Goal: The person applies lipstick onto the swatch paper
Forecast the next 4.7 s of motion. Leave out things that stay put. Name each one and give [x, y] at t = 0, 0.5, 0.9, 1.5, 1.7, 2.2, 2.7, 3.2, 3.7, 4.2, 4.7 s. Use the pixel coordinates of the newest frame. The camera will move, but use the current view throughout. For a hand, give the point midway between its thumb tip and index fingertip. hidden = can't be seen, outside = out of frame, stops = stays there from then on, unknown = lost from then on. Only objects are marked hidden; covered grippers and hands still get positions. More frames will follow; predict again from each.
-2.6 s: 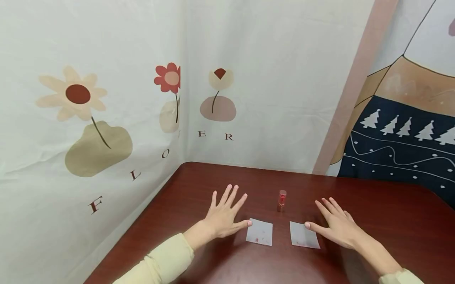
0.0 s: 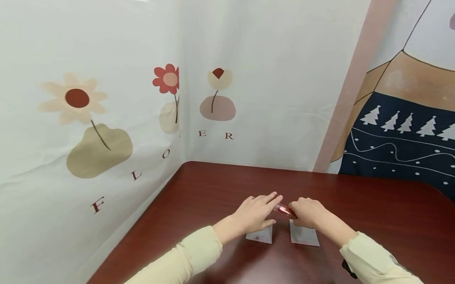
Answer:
rose-gold lipstick tube: [289, 212] [291, 210] [288, 208] [285, 204] [285, 205] [310, 198] [323, 201] [317, 203] [314, 202] [305, 192] [293, 194]
translucent red lipstick cap: [280, 208] [283, 208] [278, 208] [276, 204] [275, 205] [245, 192] [222, 187] [238, 195] stops
left hand: [272, 210] [273, 210] [272, 209] [271, 207] [271, 207] [239, 194] [220, 191] [235, 199] [233, 199] [259, 187] [283, 191]
right hand: [288, 220] [287, 217] [282, 213] [281, 209] [280, 209] [306, 203] [321, 208] [316, 210] [312, 209] [304, 198] [286, 199]

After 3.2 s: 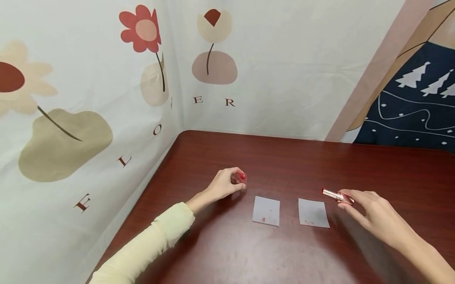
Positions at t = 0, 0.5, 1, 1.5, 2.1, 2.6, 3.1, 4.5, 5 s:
rose-gold lipstick tube: [338, 196] [334, 196] [326, 186] [311, 189] [305, 190] [301, 189] [301, 190] [299, 189] [287, 195]
left hand: [239, 184] [237, 183] [268, 177] [297, 181] [296, 181] [295, 180] [297, 183] [262, 198] [256, 208]
right hand: [334, 202] [329, 202] [322, 191] [301, 193] [300, 195] [298, 194] [299, 198] [295, 195] [278, 197]

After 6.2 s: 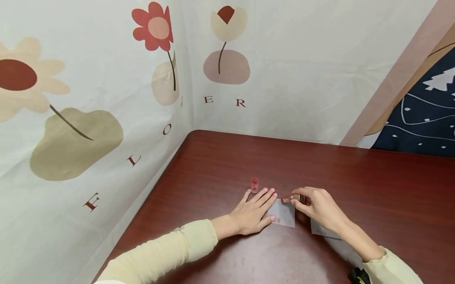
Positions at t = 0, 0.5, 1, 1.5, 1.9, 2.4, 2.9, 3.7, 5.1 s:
rose-gold lipstick tube: [296, 198] [296, 198] [296, 199] [296, 201] [295, 202] [296, 203] [295, 203] [295, 205] [294, 208]
right hand: [286, 199] [286, 199] [286, 199] [285, 202] [285, 202] [286, 204] [286, 205] stops

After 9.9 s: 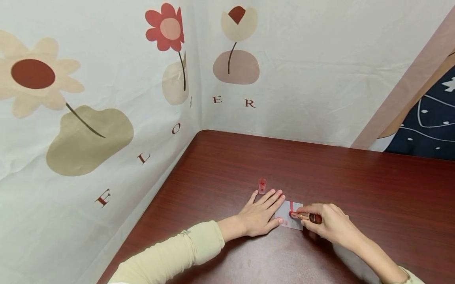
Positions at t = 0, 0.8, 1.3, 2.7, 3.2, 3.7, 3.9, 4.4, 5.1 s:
rose-gold lipstick tube: [306, 216] [306, 218] [306, 219] [306, 224] [305, 224] [305, 226] [306, 227] [305, 228] [303, 230]
right hand: [294, 219] [294, 220] [294, 221] [293, 226] [294, 228] [293, 229] [294, 230] [294, 231] [292, 233]

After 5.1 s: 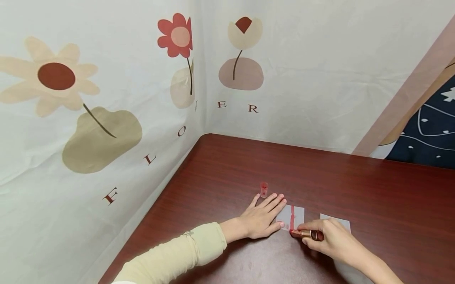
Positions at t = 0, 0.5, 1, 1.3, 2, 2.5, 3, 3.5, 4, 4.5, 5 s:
rose-gold lipstick tube: [306, 234] [330, 232] [366, 239] [374, 242] [370, 229] [360, 225] [353, 222] [353, 223] stops
right hand: [295, 236] [314, 234] [351, 239] [358, 241] [352, 229] [343, 224] [338, 222] [338, 222] [337, 223] stops

